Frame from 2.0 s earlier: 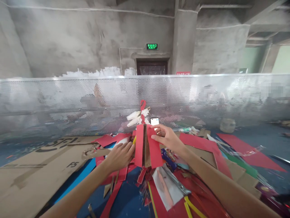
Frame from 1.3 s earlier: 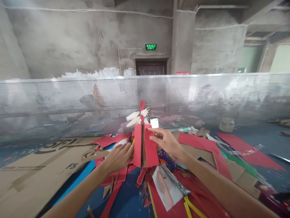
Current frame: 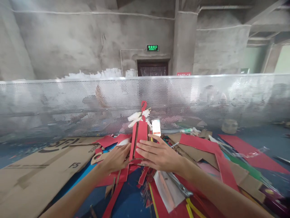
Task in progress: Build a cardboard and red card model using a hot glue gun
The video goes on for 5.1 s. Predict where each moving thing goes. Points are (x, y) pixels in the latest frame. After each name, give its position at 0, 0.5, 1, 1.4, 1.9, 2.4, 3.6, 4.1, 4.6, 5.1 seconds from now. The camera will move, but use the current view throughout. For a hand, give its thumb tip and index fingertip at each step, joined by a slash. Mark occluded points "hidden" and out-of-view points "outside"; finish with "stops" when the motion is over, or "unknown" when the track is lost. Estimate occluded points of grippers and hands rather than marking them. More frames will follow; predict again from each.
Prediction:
red card and cardboard hexagonal model: (140, 142) (141, 142) (140, 142) (139, 142) (139, 141) (142, 149) (135, 140) (141, 149) (138, 149) (139, 154)
left hand: (130, 156)/(136, 145) (130, 155)/(134, 151) (131, 155)/(133, 152) (129, 154)/(134, 147) (130, 154)/(134, 146) (134, 160)/(136, 152) (123, 153)/(127, 150) unknown
right hand: (143, 163)/(135, 154) (142, 166)/(134, 161) (141, 166)/(137, 160) (143, 160)/(137, 159) (145, 166)/(137, 159) (151, 160)/(145, 133) (144, 193)/(128, 160) (164, 138)/(155, 130) (146, 159)/(141, 135) (145, 158)/(141, 140)

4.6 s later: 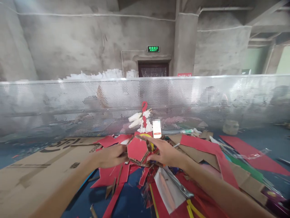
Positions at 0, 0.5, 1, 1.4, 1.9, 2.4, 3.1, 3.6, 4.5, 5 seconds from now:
red card and cardboard hexagonal model: (138, 150) (140, 154) (137, 161) (137, 164) (130, 188) (130, 170) stops
left hand: (129, 154)/(129, 157) (120, 155)/(123, 158) (141, 154)/(142, 154) (123, 140)/(129, 139) (130, 170)/(142, 147) (134, 143)/(134, 138) (131, 143)/(130, 142) (131, 142)/(131, 139) (126, 149)/(128, 139) (117, 154)/(122, 145)
right hand: (147, 159)/(142, 136) (145, 158)/(141, 140) (142, 160)/(143, 159) (144, 157)/(146, 159) (140, 167)/(137, 165) (144, 155)/(140, 147) (139, 182)/(134, 163) (152, 193)/(146, 191) (165, 162)/(161, 156) (167, 159)/(161, 150)

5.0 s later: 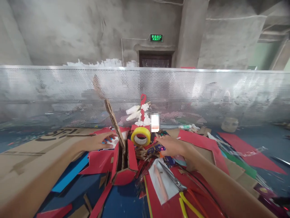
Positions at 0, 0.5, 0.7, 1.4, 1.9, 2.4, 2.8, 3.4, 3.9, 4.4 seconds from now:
blue hot glue gun: (157, 148) (159, 147) (161, 147) (167, 138) (169, 142) (172, 145) (172, 145) hidden hidden hidden
left hand: (113, 146)/(118, 137) (105, 157)/(111, 152) (106, 156)/(110, 153) (108, 155)/(110, 154) (108, 154)/(111, 153) (109, 154)/(111, 153) (108, 155)/(111, 153) (108, 154)/(111, 153) (109, 154)/(112, 152) (110, 149)/(114, 148)
right hand: (162, 152)/(157, 143) (164, 150)/(158, 144) (163, 153)/(158, 146) (172, 145)/(168, 137) (163, 145)/(159, 142) (152, 156)/(146, 155) (149, 154)/(147, 156) (146, 141)/(148, 136) (154, 139)/(151, 134) (160, 149)/(154, 150)

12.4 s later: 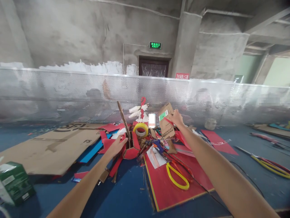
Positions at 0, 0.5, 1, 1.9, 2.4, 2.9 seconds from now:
cardboard sheet with green label: (166, 121) (166, 118) (156, 137) (98, 165) (109, 167) (112, 160)
left hand: (127, 138)/(125, 136) (125, 137)/(125, 137) (120, 132)/(120, 134) (104, 135)/(104, 133) (113, 136)/(113, 136) (120, 132)/(115, 132)
right hand: (169, 114)/(172, 112) (174, 114)/(172, 114) (161, 133)/(159, 130) (123, 134)/(125, 126) (130, 133)/(130, 131) (130, 132)/(130, 130)

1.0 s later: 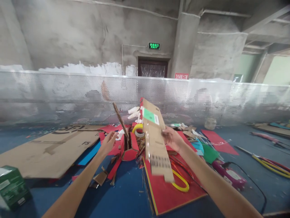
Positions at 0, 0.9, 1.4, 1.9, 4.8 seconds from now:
cardboard sheet with green label: (155, 138) (97, 166) (108, 169) (110, 161) (110, 156)
left hand: (118, 133)/(118, 135) (102, 136)/(103, 135) (111, 137)/(112, 137) (119, 133)/(114, 133) (126, 134)/(122, 136)
right hand: (160, 134)/(158, 130) (122, 136)/(124, 127) (129, 134)/(129, 132) (129, 133)/(129, 131) (157, 150)/(153, 154)

